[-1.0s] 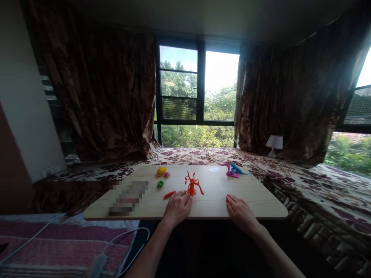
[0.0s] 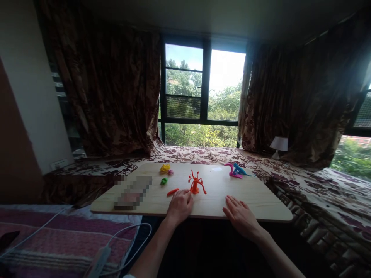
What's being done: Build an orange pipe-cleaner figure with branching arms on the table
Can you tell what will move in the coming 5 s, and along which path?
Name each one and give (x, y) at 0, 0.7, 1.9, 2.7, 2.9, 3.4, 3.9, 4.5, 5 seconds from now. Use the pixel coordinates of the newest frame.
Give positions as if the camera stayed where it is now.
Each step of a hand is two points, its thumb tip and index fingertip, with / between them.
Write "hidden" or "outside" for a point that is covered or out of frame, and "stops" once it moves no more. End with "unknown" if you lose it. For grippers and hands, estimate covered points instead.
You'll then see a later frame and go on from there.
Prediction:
left hand: (192, 197)/(194, 193) (199, 208)/(203, 204) (208, 218)/(211, 222) (204, 215)/(204, 211) (200, 213)/(201, 208) (191, 208)/(193, 208) (191, 209)/(194, 203) (180, 206)/(195, 196) (178, 206)/(191, 196)
right hand: (224, 210)/(224, 199) (238, 219)/(228, 207) (213, 221)/(209, 225) (223, 202)/(218, 205) (226, 209)/(220, 205) (205, 211)/(200, 209) (195, 227)/(185, 220) (180, 227)/(179, 206) (177, 235)/(177, 209)

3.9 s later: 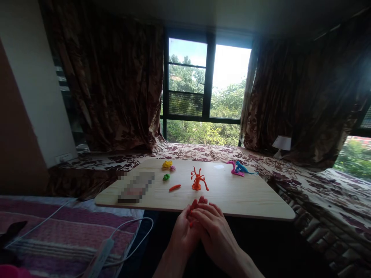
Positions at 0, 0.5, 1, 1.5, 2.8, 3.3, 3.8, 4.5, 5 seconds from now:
left hand: (195, 205)/(198, 199) (184, 201)/(199, 193) (182, 202)/(195, 192) unknown
right hand: (200, 223)/(189, 215) (184, 223)/(183, 202) (182, 230)/(181, 205) (186, 220)/(184, 203) (194, 237)/(182, 227) (183, 256)/(179, 227) (182, 263)/(177, 232) (190, 250)/(178, 231) (184, 255)/(179, 229)

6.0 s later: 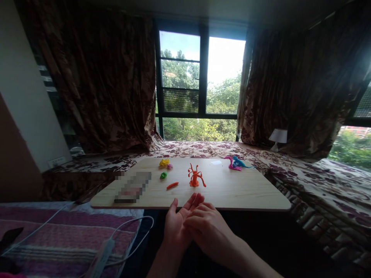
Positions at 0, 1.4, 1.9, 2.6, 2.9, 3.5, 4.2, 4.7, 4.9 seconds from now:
left hand: (183, 198)/(196, 194) (185, 163)/(183, 163) (189, 161)/(187, 161) (193, 162)/(192, 163) (192, 162)/(191, 163) (192, 162)/(190, 162) (192, 162)/(190, 163) (188, 161)/(188, 162) (178, 161)/(181, 162)
right hand: (189, 229)/(186, 233) (194, 164)/(193, 162) (192, 164)/(192, 164) (193, 164)/(192, 167) (192, 165)/(192, 166) (192, 164)/(192, 165) (193, 165)/(193, 163) (193, 162)/(191, 161) (197, 162)/(194, 160)

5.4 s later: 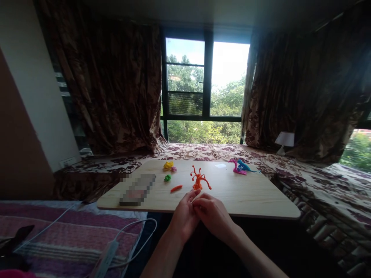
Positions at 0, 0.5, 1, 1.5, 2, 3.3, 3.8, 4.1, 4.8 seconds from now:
orange clay stick: (176, 188) (176, 188) (176, 188) (176, 188) (176, 188) (186, 196) (203, 200) (196, 197) (171, 182)
left hand: (196, 190)/(200, 189) (193, 191)/(192, 190) (201, 182)/(195, 182) unknown
right hand: (198, 207)/(192, 207) (215, 187)/(212, 187) (225, 185)/(223, 185) (224, 186)/(223, 186) (224, 186)/(223, 186) (222, 188)/(219, 186) (213, 197)/(207, 193) (212, 194)/(207, 192) (215, 193)/(210, 190)

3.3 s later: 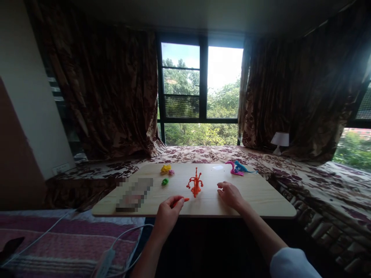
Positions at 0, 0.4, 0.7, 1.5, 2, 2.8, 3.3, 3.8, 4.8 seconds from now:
orange clay stick: (184, 200) (201, 204) (193, 201) (168, 187) (181, 210) (172, 200) (173, 191) (172, 192) (170, 193)
left hand: (185, 200)/(185, 199) (205, 203)/(204, 204) (195, 201)/(195, 202) (169, 185)/(170, 188) (178, 212)/(180, 210) (175, 197)/(175, 196) (171, 190)/(170, 190) (175, 199)/(176, 199) (174, 201)/(174, 199)
right hand: (220, 191)/(217, 188) (211, 201)/(205, 196) (210, 197)/(205, 196) (213, 196)/(207, 193) (195, 217)/(190, 208) (216, 199)/(213, 199) (223, 200)/(218, 201) (219, 211)/(213, 203) (218, 210)/(214, 201)

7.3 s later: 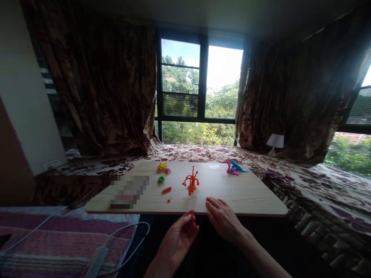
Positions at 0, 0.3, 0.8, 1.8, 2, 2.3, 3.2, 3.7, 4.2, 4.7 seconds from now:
left hand: (190, 217)/(190, 211) (189, 217)/(189, 211) (191, 217)/(191, 211) (193, 219)/(194, 213) (191, 218)/(192, 212) (192, 218)/(193, 212) (196, 215)/(198, 218) (198, 221)/(197, 221) (193, 218)/(192, 220) (193, 218)/(193, 219)
right hand: (211, 214)/(206, 203) (213, 226)/(213, 204) (214, 233)/(211, 207) (215, 231)/(214, 210) (220, 219)/(210, 211) (216, 192)/(212, 193) (201, 218)/(197, 220) (203, 220)/(199, 223) (219, 199)/(216, 199) (215, 210)/(214, 198)

